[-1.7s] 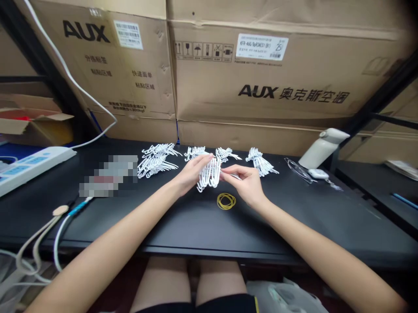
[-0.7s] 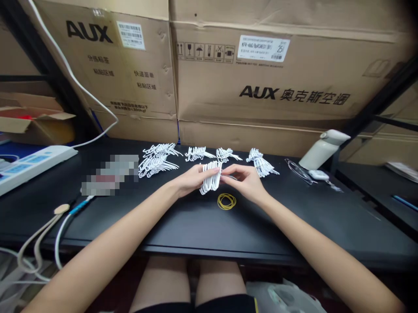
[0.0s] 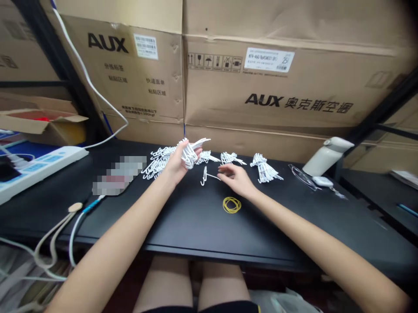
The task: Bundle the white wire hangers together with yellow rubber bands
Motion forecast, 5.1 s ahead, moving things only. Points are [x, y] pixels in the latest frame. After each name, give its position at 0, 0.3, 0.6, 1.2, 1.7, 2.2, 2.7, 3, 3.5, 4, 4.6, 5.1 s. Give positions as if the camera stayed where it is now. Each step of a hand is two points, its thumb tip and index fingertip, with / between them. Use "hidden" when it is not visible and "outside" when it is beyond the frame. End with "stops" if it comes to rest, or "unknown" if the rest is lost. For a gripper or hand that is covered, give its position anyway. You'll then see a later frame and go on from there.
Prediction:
bundle of white wire hangers: [191, 153] [195, 158] [196, 162] [210, 177] [211, 179] [214, 182] [215, 182] stops
single white wire hanger: [206, 176] [205, 175] [214, 175] [235, 174] [235, 178] [232, 181] [233, 181] [234, 181] [228, 182] hidden hidden hidden
left hand: [190, 142]/[194, 144] [194, 147]/[198, 150] [198, 151]/[203, 153] [217, 165]/[220, 169] [219, 166]/[222, 172] [223, 170]/[226, 175] [223, 170]/[226, 175] [223, 169]/[224, 174] [227, 172]/[224, 178] [228, 173]/[226, 180] [229, 176]/[227, 182] [228, 177]/[228, 169]
right hand: [219, 175]/[218, 170] [205, 170]/[206, 174] [214, 172]/[217, 177] [235, 169]/[235, 173] [235, 170]/[232, 175] [230, 175]/[230, 178] [232, 171]/[230, 176] [232, 172]/[232, 176] [227, 178]/[228, 178] [226, 175]/[227, 179] [226, 179]/[231, 182] [222, 192]/[226, 182]

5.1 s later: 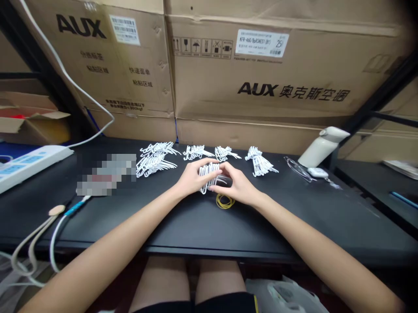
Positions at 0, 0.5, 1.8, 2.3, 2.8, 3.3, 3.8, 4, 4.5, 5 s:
left hand: [220, 172]/[220, 163] [220, 179]/[216, 166] [215, 163]/[214, 163] [217, 165]/[216, 164] [215, 164]/[216, 161] [206, 152]/[222, 166] [213, 167]/[221, 169] [213, 163]/[221, 171] [215, 167]/[219, 165] [218, 169]/[221, 169]
right hand: [213, 188]/[218, 177] [215, 186]/[214, 175] [213, 182]/[211, 173] [216, 180]/[211, 179] [215, 180]/[210, 180] [222, 168]/[222, 168] [223, 169]/[223, 168] [221, 172]/[220, 170] [220, 174]/[219, 170] [219, 178]/[218, 174]

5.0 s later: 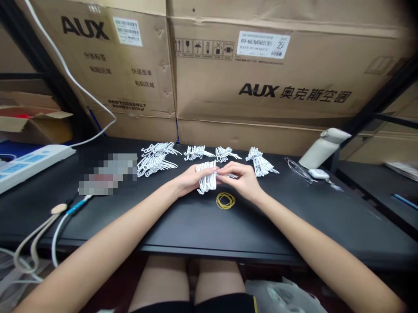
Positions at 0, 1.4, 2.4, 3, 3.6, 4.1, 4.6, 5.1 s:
bundle of white wire hangers: [207, 177] [200, 172] [201, 173] [201, 174] [206, 179] [199, 170] stops
yellow rubber band: hidden hidden [225, 195] [233, 160] [220, 166] [209, 172] [215, 171] [215, 173]
left hand: [218, 170]/[221, 169] [207, 159]/[206, 162] [208, 160]/[206, 163] [210, 161]/[209, 164] [218, 168]/[217, 172] [205, 155]/[205, 160] [203, 154]/[204, 158] [204, 155]/[207, 159]
right hand: [219, 178]/[218, 175] [224, 188]/[231, 190] [226, 190]/[227, 189] [234, 160]/[233, 155] [214, 181]/[216, 174] [212, 186]/[215, 184] [215, 181]/[212, 183] [219, 177]/[220, 177]

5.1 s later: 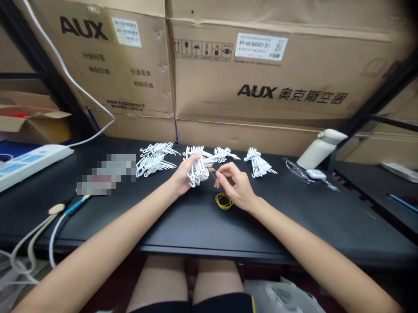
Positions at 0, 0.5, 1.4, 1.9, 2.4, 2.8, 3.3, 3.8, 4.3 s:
bundle of white wire hangers: [199, 172] [202, 178] [208, 180] [211, 177] [214, 177] [215, 178] [216, 172] [213, 170] [212, 169]
yellow rubber band: [213, 173] [224, 173] [224, 172] hidden hidden hidden [224, 168] hidden hidden
left hand: [203, 155]/[205, 160] [212, 164]/[213, 168] [220, 176]/[219, 173] [220, 185]/[221, 173] [221, 190]/[217, 179] [219, 194]/[218, 180] [216, 183]/[218, 173] [216, 177]/[215, 170] [216, 181]/[214, 172]
right hand: [218, 177]/[218, 178] [232, 165]/[233, 166] [229, 168]/[232, 163] [213, 185]/[212, 161] [206, 181]/[205, 173] [212, 183]/[210, 176] [228, 163]/[228, 160] [219, 175]/[215, 174] [219, 172]/[217, 173]

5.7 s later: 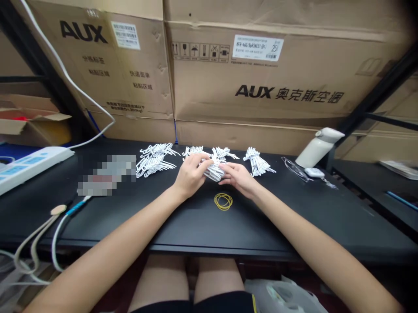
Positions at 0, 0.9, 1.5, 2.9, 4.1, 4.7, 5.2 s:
left hand: [205, 168]/[213, 164] [213, 168]/[213, 170] [209, 168]/[210, 163] [210, 166]/[209, 164] [217, 175]/[216, 169] stops
right hand: [218, 165]/[216, 169] [214, 172]/[220, 168] [214, 174]/[217, 170] [212, 176]/[216, 171] [226, 162]/[223, 163] [222, 163]/[225, 161] [224, 163]/[227, 158]

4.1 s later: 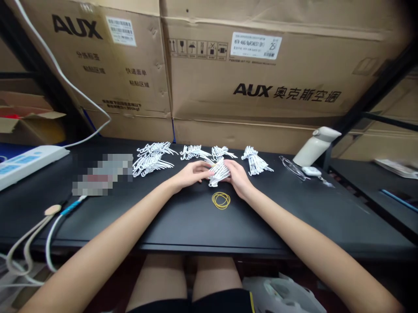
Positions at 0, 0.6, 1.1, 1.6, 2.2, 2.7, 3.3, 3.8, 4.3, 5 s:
bundle of white wire hangers: [218, 172] [214, 171] [213, 170] [212, 171] [212, 171] [212, 171] [210, 162] [212, 161] [219, 158] [276, 177]
left hand: [214, 174]/[213, 168] [213, 173]/[214, 167] [212, 174]/[212, 165] [212, 176]/[211, 165] [211, 171]/[211, 165] [210, 170]/[209, 164] [205, 163]/[202, 160] [207, 164]/[205, 161] [207, 162]/[207, 162] [207, 164]/[206, 165]
right hand: [224, 161]/[221, 162] [220, 161]/[222, 160] [221, 162]/[225, 157] [217, 166]/[222, 160] [217, 165]/[221, 162] [216, 166]/[221, 162] [212, 171]/[216, 162] [215, 168]/[216, 165] [221, 163]/[225, 158] [279, 184]/[277, 174]

